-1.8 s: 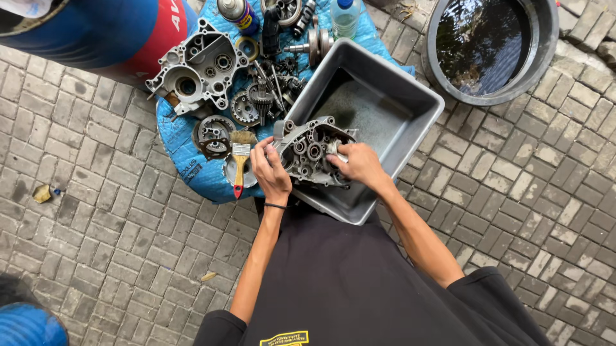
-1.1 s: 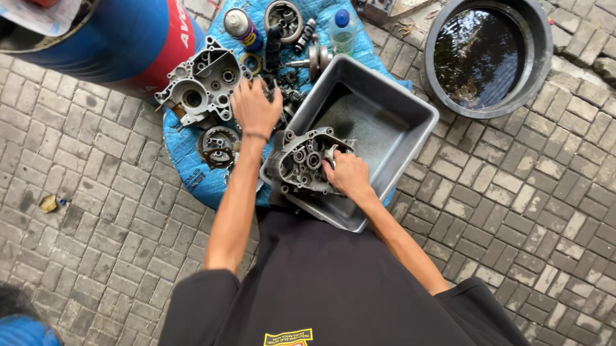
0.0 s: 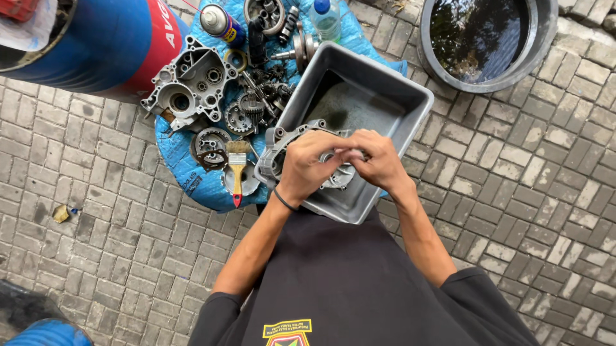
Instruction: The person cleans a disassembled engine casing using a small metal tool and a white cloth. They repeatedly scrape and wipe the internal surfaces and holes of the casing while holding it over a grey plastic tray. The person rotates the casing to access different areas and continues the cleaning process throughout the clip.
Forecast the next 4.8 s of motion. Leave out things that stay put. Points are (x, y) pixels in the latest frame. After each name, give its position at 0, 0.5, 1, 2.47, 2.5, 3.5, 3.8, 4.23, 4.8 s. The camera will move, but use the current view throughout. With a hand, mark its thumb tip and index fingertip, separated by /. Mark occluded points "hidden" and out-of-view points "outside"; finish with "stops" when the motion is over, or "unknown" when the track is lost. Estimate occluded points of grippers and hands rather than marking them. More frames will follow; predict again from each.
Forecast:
white cloth: (354, 155) (381, 143) (324, 190) (234, 179) stops
thin metal scraper tool: hidden (387, 127) (370, 152) (346, 145) (346, 145) (347, 144) (347, 141) (346, 148) (345, 141)
left hand: (354, 150)/(358, 144) (294, 145)/(261, 129) (314, 190)/(320, 181) (301, 144)/(294, 125) stops
right hand: (342, 150)/(340, 152) (375, 124)/(367, 125) (378, 143)/(358, 139) (339, 147)/(333, 145) (340, 144)/(333, 142) (339, 144)/(332, 145) (338, 140)/(333, 141) (336, 150)/(333, 148) (335, 140)/(333, 138)

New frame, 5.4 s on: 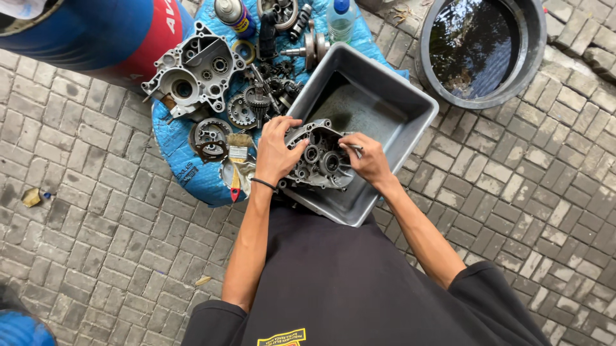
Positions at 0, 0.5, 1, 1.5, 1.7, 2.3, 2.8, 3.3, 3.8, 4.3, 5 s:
white cloth: (237, 171) (237, 171) (237, 171) (237, 171) (237, 171) (237, 171) (237, 171) (237, 171) (237, 171) (237, 171) (276, 205)
left hand: (307, 142)/(301, 124) (312, 137)/(299, 122) (305, 128)/(298, 122) (306, 129)/(298, 123) (304, 128)/(297, 122) (300, 126)/(297, 123) (297, 125)/(296, 124) (298, 125)/(297, 123) (297, 126)/(297, 123) (279, 123)/(279, 117) (279, 195)/(275, 196)
right hand: (340, 144)/(338, 143) (339, 142)/(337, 142) (340, 145)/(337, 146) (337, 141)/(327, 141) (331, 145)/(325, 145) (337, 146)/(329, 147) (343, 154)/(332, 153) (348, 154)/(335, 151) (348, 149)/(336, 148) (343, 147)/(337, 145) (344, 146)/(339, 144)

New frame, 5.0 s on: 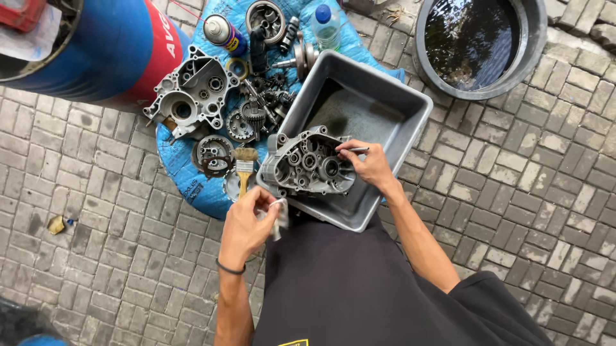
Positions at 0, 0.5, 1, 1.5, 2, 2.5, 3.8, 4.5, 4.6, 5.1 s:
white cloth: (276, 215) (339, 153) (338, 153) (332, 150) (330, 149) (334, 150) (247, 150) (272, 165) stops
thin metal scraper tool: (354, 150) (371, 151) (379, 141) (362, 143) (361, 142) (362, 143) (365, 140) (317, 132) (304, 133) (295, 139)
left hand: (278, 205)/(275, 206) (351, 162)/(337, 158) (364, 174)/(335, 148) (360, 178)/(335, 149) (361, 180)/(335, 150) (345, 172)/(335, 151) (217, 153)/(227, 153) (282, 171)/(263, 157) (282, 174)/(264, 149) (282, 170)/(271, 145)
right hand: (340, 151)/(335, 150) (358, 147)/(354, 149) (378, 132)/(363, 137) (355, 138)/(344, 135) (355, 137)/(344, 135) (357, 137)/(347, 136) (362, 134)/(352, 127) (306, 135)/(304, 128) (294, 133)/(289, 131) (282, 145)/(278, 146)

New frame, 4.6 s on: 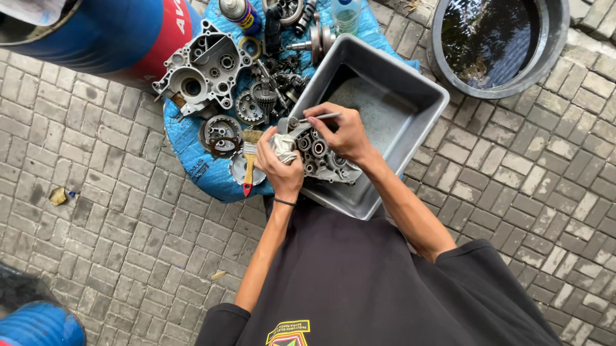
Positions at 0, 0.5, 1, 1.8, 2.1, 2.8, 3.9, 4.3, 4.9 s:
thin metal scraper tool: (320, 117) (309, 123) (310, 116) (307, 120) (310, 120) (312, 107) (309, 119) (308, 121) (312, 117)
right hand: (308, 117)/(304, 115) (295, 129)/(292, 129) (292, 122)/(290, 120) (293, 128)/(294, 127) (291, 121)/(290, 123) (294, 115)/(290, 114) (294, 122)/(290, 121) (293, 122)/(295, 125) (297, 125)/(300, 128)

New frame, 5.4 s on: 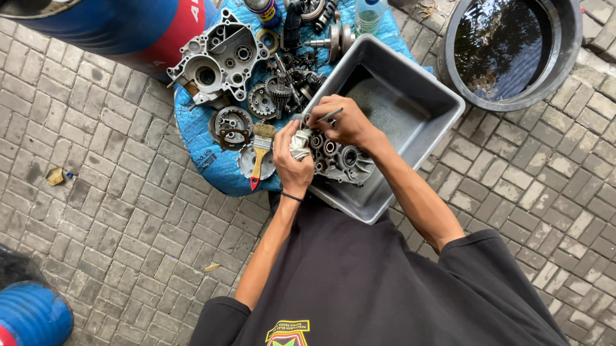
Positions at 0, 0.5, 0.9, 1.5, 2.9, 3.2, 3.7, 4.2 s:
right hand: (310, 124)/(314, 125) (311, 116)/(310, 113) (317, 120)/(315, 119) (312, 125)/(312, 123) (317, 120)/(315, 117) (311, 125)/(309, 124) (319, 118)/(319, 117) (312, 122)/(310, 121)

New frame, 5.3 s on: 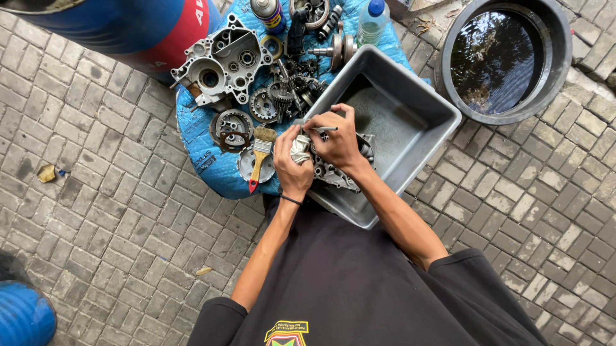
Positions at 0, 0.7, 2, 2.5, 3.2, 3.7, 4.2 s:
white cloth: (300, 149) (300, 148) (299, 147) (301, 152) (309, 117) (306, 123) (311, 116)
thin metal scraper tool: (321, 129) (332, 120) (326, 126) (349, 120) (360, 122) (410, 137) (409, 150)
left hand: (303, 157)/(300, 126) (303, 155)/(300, 125) (302, 156)/(298, 125) (299, 144)/(293, 139) (317, 118)/(305, 119) (312, 127)/(317, 119) (319, 121)/(316, 112)
right hand: (308, 129)/(307, 129) (316, 121)/(315, 121) (311, 123)/(311, 123) (325, 117)/(325, 116) (333, 117)/(335, 114) (405, 123)/(390, 126) (413, 135)/(387, 143)

